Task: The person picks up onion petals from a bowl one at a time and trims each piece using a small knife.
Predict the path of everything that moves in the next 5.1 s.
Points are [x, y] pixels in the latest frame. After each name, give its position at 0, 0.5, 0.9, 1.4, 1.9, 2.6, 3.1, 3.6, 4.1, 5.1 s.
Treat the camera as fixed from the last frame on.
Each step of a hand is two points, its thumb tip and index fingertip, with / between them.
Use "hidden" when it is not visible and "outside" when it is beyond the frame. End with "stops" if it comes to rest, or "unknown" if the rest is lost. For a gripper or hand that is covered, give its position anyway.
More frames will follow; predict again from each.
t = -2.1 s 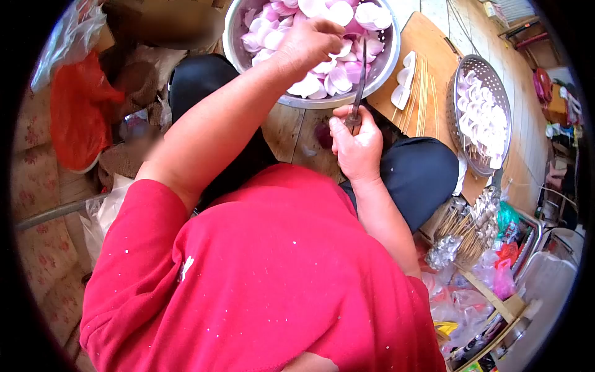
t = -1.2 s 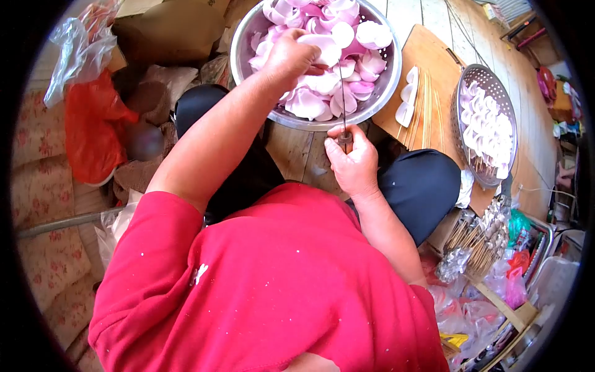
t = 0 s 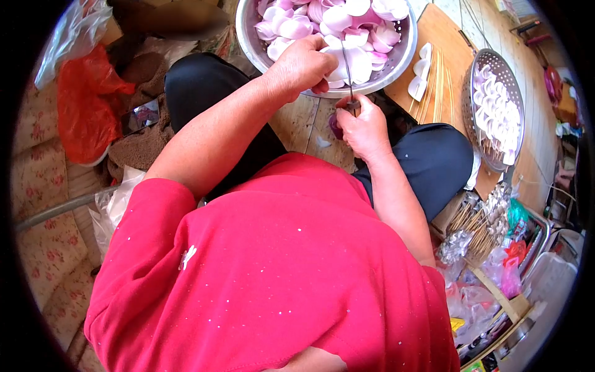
small knife with wooden handle: [351, 90] [360, 83] [349, 88] [355, 88] [367, 85] [359, 84] [351, 88] [348, 89] [346, 93] [367, 87]
pale onion petal: [346, 63] [339, 56] [339, 49] [351, 67] hidden hidden hidden hidden hidden hidden
pale onion petal: hidden hidden hidden hidden hidden [338, 28] [346, 47] [344, 49] [339, 49] hidden
left hand: [332, 65]/[333, 57] [331, 55]/[332, 48] [334, 49]/[329, 46] [342, 65]/[340, 57] [336, 22]/[328, 10] [339, 15]/[339, 26] [335, 29]/[340, 43] [337, 48]/[335, 48] [335, 47]/[328, 45] [328, 19]/[325, 11]
right hand: [338, 112]/[339, 108] [344, 103]/[345, 101] [335, 111]/[338, 106] [339, 106]/[341, 103] [349, 104]/[350, 102] [345, 109]/[348, 105] [338, 113]/[341, 108] [338, 113]/[341, 108] [335, 116]/[340, 109] [349, 106]/[351, 105]

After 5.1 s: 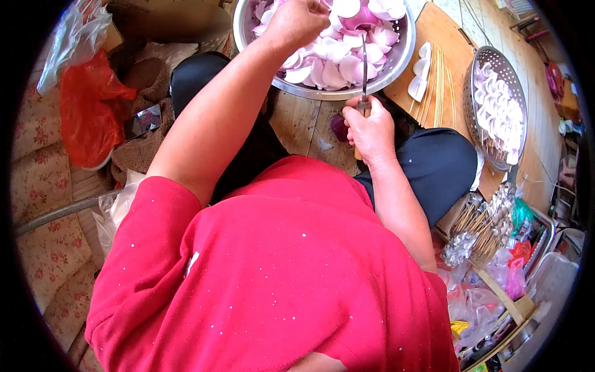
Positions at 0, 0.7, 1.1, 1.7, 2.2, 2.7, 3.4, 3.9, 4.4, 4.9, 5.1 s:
small knife with wooden handle: [364, 88] [371, 87] [360, 87] [345, 89] [346, 90] [355, 92] [364, 88] [361, 86] [357, 89] stops
pale onion petal: hidden [347, 21] [341, 29] [337, 46] [336, 53] hidden hidden hidden hidden hidden hidden
pale onion petal: hidden hidden hidden hidden hidden hidden hidden [336, 22] [346, 36] [352, 44] [351, 46]
left hand: [324, 21]/[321, 13] [344, 21]/[336, 10] [340, 34]/[335, 26] [331, 49]/[327, 41] [334, 52]/[330, 48] [328, 58]/[329, 50] [339, 14]/[327, 17] [327, 22]/[321, 14] [341, 34]/[338, 29] [346, 46]/[341, 36] [346, 46]/[341, 38]
right hand: [346, 109]/[350, 107] [352, 108]/[356, 106] [344, 111]/[348, 107] [334, 116]/[339, 109] [334, 116]/[337, 112] [338, 111]/[340, 108] [345, 110]/[350, 108] stops

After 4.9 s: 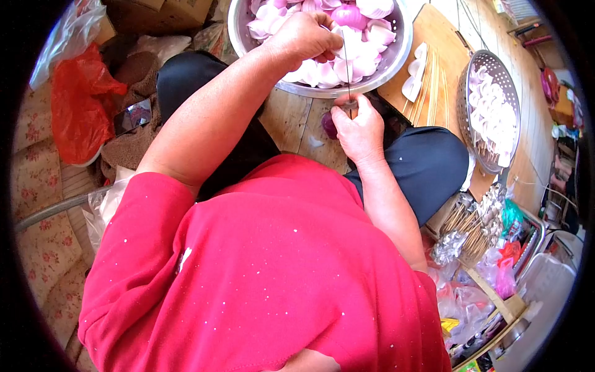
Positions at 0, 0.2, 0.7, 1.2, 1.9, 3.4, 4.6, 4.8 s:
small knife with wooden handle: [350, 87] [348, 89] [359, 85] [368, 86] [360, 84] [390, 90] [390, 89] [388, 95]
pink-purple onion petal: hidden hidden hidden hidden [335, 30] [351, 96] [363, 104] [362, 99]
left hand: [343, 44]/[338, 34] [343, 45]/[337, 36] [329, 64]/[329, 55] [343, 27]/[341, 5] [346, 16]/[339, 15] [342, 96]/[348, 89] [348, 133]/[373, 85] [355, 106]/[367, 81]
right hand: [335, 108]/[341, 104] [335, 108]/[341, 105] [342, 105]/[345, 102] [348, 107]/[351, 107] [343, 109]/[349, 106] [364, 97]/[366, 96] [365, 97]/[365, 92] [373, 95]/[365, 94]

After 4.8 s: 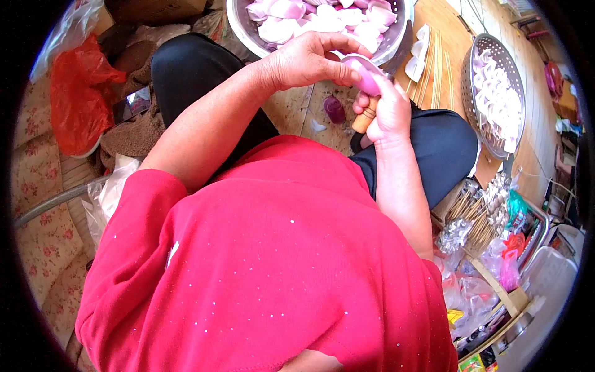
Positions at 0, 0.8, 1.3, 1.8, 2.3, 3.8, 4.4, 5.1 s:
small knife with wooden handle: [391, 70] [388, 72] [395, 78] [358, 102] [362, 116] [397, 29] [417, 7] [381, 12]
pink-purple onion petal: [364, 73] [353, 74] [354, 71] [356, 77] [357, 97] hidden hidden hidden
left hand: [357, 78]/[369, 55] [357, 75]/[351, 70] [346, 71]/[343, 69] [345, 75]/[343, 76] [347, 99]/[346, 101] [310, 8]/[312, 8] outside outside
right hand: [375, 70]/[367, 69] [360, 72]/[365, 72] [370, 77]/[372, 77] [350, 119]/[352, 114] [360, 136]/[362, 129] [378, 52]/[380, 50] [394, 23]/[396, 22] [366, 32]/[370, 31]

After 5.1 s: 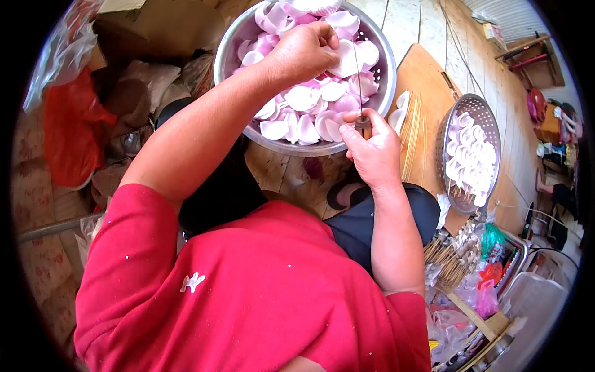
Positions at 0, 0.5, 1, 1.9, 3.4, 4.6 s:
small knife with wooden handle: [361, 103] [339, 111] [334, 113] [360, 112] [334, 115] [326, 124]
large pale onion petal: [347, 58] [329, 65] [326, 75] hidden hidden hidden
large pale onion petal: hidden hidden hidden hidden [329, 75] [317, 97]
left hand: [339, 60]/[334, 51] [322, 61]/[319, 55] [322, 68]/[316, 62] [357, 84]/[358, 71] [314, 77]/[316, 62] [316, 99]/[315, 90]
right hand: [343, 127]/[347, 123] [324, 136]/[329, 131] [316, 137]/[318, 135] [337, 130]/[340, 126] [320, 137]/[323, 134] [307, 140]/[310, 139]

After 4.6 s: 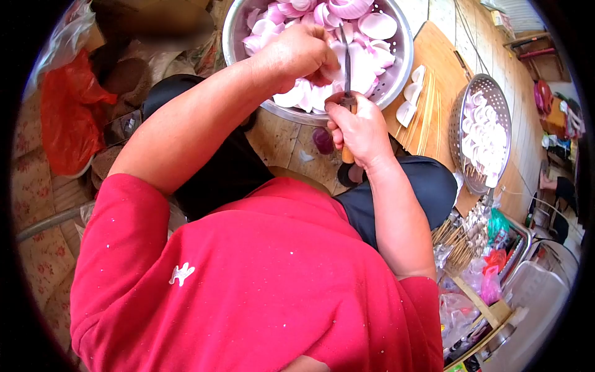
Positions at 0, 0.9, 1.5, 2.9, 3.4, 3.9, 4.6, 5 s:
small knife with wooden handle: [348, 89] [405, 26] [399, 48] [351, 93] [344, 99] [351, 101] [396, 46] [404, 41]
large cupped onion petal: hidden hidden [359, 53] [338, 93] [337, 53] [340, 87] hidden hidden
left hand: [338, 63]/[335, 54] [350, 19]/[351, 16] [352, 55]/[343, 44] [341, 92]/[341, 84] [333, 55]/[329, 44] [336, 88]/[340, 74] [444, 251]/[470, 239] [426, 285]/[459, 263]
right hand: [328, 105]/[329, 105] [389, 33]/[397, 40] [378, 56]/[380, 58] [337, 116]/[337, 113] [328, 121]/[331, 117] [333, 114]/[333, 114] [379, 46]/[384, 41] [385, 38]/[388, 40]

